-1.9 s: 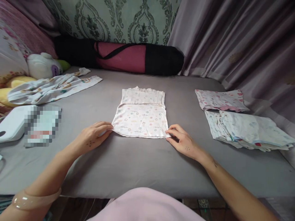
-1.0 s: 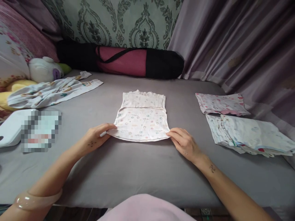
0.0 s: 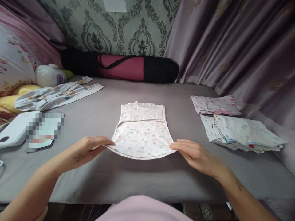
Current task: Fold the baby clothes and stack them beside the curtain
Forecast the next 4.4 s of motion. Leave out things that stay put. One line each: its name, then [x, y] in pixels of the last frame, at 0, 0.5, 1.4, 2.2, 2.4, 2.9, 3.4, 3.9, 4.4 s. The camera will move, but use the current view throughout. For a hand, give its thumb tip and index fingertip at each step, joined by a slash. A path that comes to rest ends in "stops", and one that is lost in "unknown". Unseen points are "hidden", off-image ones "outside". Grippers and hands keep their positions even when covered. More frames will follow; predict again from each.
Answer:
pale pink baby shirt with small pastel print: [142, 131] [143, 117] [144, 113] stops
left hand: [105, 147]/[114, 144] [121, 110]/[121, 111] [123, 104]/[122, 106] [120, 104]/[119, 107] [128, 108]/[127, 106] [139, 114]/[139, 107] [139, 114]/[134, 106] [134, 114]/[129, 106] [130, 113]/[127, 107]
right hand: [180, 149]/[169, 149] [169, 112]/[167, 111] [165, 106]/[164, 106] [165, 106]/[165, 109] [162, 106]/[161, 105] [141, 114]/[140, 107] [144, 115]/[146, 107] [155, 113]/[156, 107] [165, 112]/[165, 107]

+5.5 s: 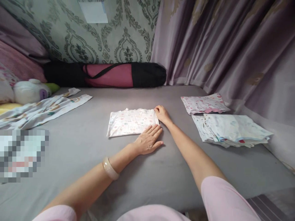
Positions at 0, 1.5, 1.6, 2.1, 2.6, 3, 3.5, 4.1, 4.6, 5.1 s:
left hand: [164, 143]/[163, 130] [122, 126]/[121, 119] [122, 125]/[122, 119] [117, 124]/[119, 119] [112, 122]/[117, 118] [107, 121]/[112, 116] [103, 121]/[108, 116] [99, 121]/[104, 115] [118, 124]/[121, 117] [128, 116]/[128, 111]
right hand: [156, 109]/[154, 109] [141, 121]/[142, 113] [140, 121]/[141, 114] [131, 121]/[133, 113] [121, 120]/[123, 113] [115, 120]/[118, 113] [111, 121]/[115, 113] [105, 124]/[109, 115] [125, 121]/[128, 112] [139, 116]/[140, 108]

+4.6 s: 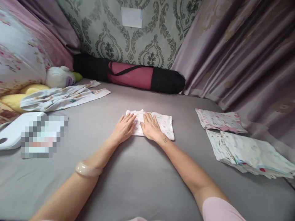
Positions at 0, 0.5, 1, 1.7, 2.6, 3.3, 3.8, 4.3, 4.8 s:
pale pink baby shirt with small pastel print: [147, 125] [147, 125] [147, 125] [147, 125] [150, 125] [153, 123] [157, 112] [151, 133] [147, 133]
left hand: [134, 124]/[136, 117] [144, 118]/[145, 113] [147, 122]/[145, 115] [141, 118]/[136, 112] [133, 113]/[133, 112] [135, 113]/[135, 108] unknown
right hand: [141, 122]/[143, 114] [155, 120]/[155, 112] unknown

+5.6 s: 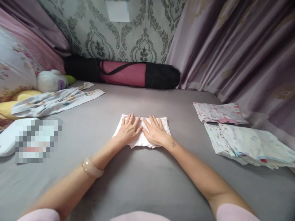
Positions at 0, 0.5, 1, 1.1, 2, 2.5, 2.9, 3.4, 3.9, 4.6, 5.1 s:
left hand: [141, 127]/[139, 118] [138, 126]/[133, 117] [132, 124]/[128, 116] [131, 124]/[127, 117] [113, 114]/[117, 111] [110, 114]/[114, 111] [110, 114]/[114, 111] [112, 113]/[115, 111] [138, 131]/[139, 122] [123, 125]/[118, 126] [126, 127]/[120, 129]
right hand: [144, 129]/[145, 119] [147, 128]/[149, 118] [157, 125]/[162, 117] [158, 125]/[163, 118] [144, 128]/[145, 120] [130, 126]/[133, 118] [122, 127]/[126, 117] [121, 124]/[123, 116] [141, 131]/[141, 121] [173, 129]/[172, 133] [163, 131]/[164, 133]

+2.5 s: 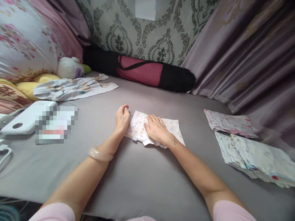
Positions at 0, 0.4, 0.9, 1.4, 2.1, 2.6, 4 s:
pale pink baby shirt with small pastel print: [153, 129] [153, 129] [153, 129] [153, 129] [154, 131] [155, 131] [267, 155]
left hand: [126, 108]/[129, 106] [126, 108]/[129, 106] [128, 108]/[131, 106] [150, 129]/[151, 120] [137, 121]/[131, 121] [140, 124]/[134, 125] [264, 152]/[263, 141]
right hand: [144, 123]/[146, 116] [136, 122]/[139, 114] [136, 120]/[137, 112] [154, 130]/[154, 120] [184, 132]/[183, 136] [175, 132]/[176, 134] outside

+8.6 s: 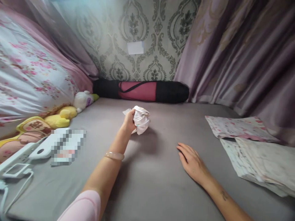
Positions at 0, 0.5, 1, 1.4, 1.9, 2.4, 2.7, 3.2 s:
white baby garment with orange and teal animal print: [140, 120] [153, 129] [165, 126] [162, 136] [162, 137] [168, 129] [175, 129] [174, 129]
left hand: [138, 109]/[141, 109] [156, 114]/[157, 118] [147, 112]/[145, 111] [153, 119]/[152, 121] [152, 115]/[150, 120] [152, 117]/[153, 118] [156, 129]/[157, 122] [158, 123]/[159, 122]
right hand: [182, 154]/[176, 148] [165, 134]/[162, 127] [181, 113]/[183, 117] [172, 127]/[168, 125] [164, 125]/[160, 126] [184, 115]/[181, 115] [195, 113]/[193, 114] [196, 114]/[194, 114]

